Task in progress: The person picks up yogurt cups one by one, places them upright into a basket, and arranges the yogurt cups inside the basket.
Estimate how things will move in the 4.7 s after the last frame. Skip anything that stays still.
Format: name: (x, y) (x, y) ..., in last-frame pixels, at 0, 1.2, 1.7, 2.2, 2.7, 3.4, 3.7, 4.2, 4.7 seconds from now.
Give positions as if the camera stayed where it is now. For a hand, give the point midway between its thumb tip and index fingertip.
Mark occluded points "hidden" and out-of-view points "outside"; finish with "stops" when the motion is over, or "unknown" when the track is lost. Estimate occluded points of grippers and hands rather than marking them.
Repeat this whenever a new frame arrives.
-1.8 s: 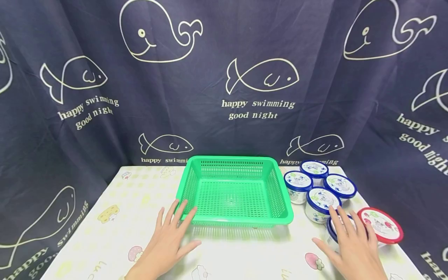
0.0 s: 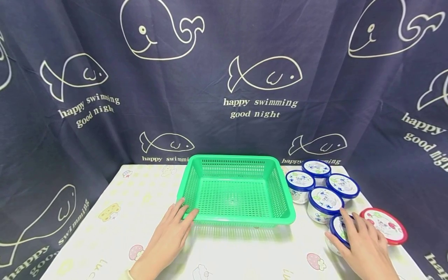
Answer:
yogurt cup with blue lid: (341, 235) (340, 237) (335, 230) (329, 220) (320, 209) (306, 196) (302, 192) (293, 188) (284, 184)
right hand: (340, 222) (338, 229) (331, 221) (324, 212) (317, 204) (304, 191) (301, 187) (292, 184) (283, 181)

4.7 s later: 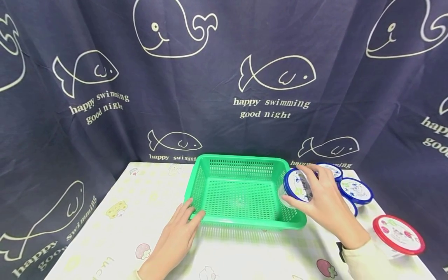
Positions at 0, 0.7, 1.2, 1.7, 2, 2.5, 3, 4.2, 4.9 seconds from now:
yogurt cup with blue lid: (297, 187) (285, 183) (273, 176) (271, 176) (270, 175) (269, 176) (270, 176) (267, 178) (266, 181)
right hand: (295, 184) (282, 180) (270, 171) (268, 170) (268, 169) (265, 171) (266, 173) (263, 176) (264, 179)

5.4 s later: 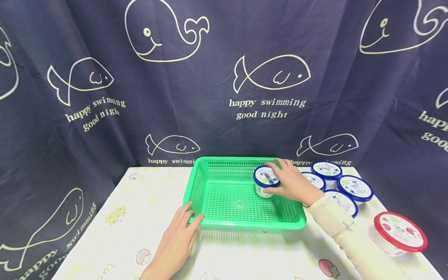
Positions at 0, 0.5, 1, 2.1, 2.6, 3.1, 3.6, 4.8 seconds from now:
yogurt cup with red lid: (398, 235) (398, 235) (398, 235) (398, 235) (398, 235) (398, 235) (398, 235) (388, 231)
right hand: (270, 177) (294, 168) (308, 174) (354, 187) (361, 192) (369, 200) (372, 206) (379, 217)

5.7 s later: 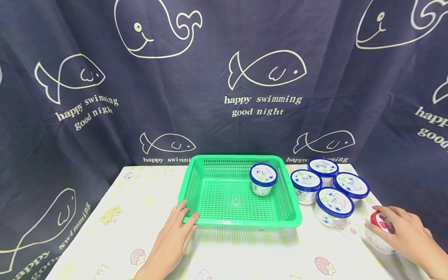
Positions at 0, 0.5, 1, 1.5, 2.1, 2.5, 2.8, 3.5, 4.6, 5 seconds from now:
yogurt cup with red lid: (384, 232) (385, 233) (376, 234) (367, 226) (357, 220) (351, 219) (345, 217) (325, 206) (298, 193) (282, 191)
right hand: (377, 216) (381, 219) (368, 223) (358, 216) (347, 209) (342, 209) (336, 208) (316, 199) (288, 186) (273, 186)

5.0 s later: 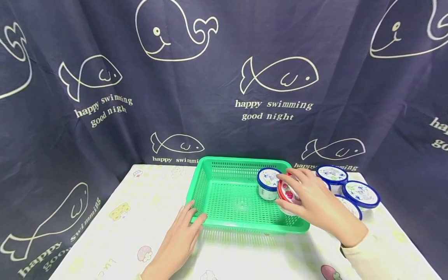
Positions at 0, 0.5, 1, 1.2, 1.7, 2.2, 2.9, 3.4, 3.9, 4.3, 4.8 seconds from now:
yogurt cup with red lid: (291, 194) (282, 197) (268, 193) (265, 194) (261, 193) (258, 192) (252, 187) (251, 182) (248, 181) (246, 181) (244, 180)
right hand: (282, 190) (274, 192) (259, 190) (256, 191) (253, 191) (250, 189) (244, 186) (242, 179) (240, 177) (237, 176) (235, 177)

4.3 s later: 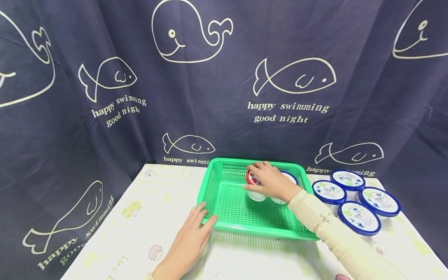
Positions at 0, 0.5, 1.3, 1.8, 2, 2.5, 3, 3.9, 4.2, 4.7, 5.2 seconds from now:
right hand: (249, 178) (246, 179) (246, 177) (244, 177) (244, 179) (244, 180) (248, 181) (263, 181) (273, 180) (293, 179) (306, 181)

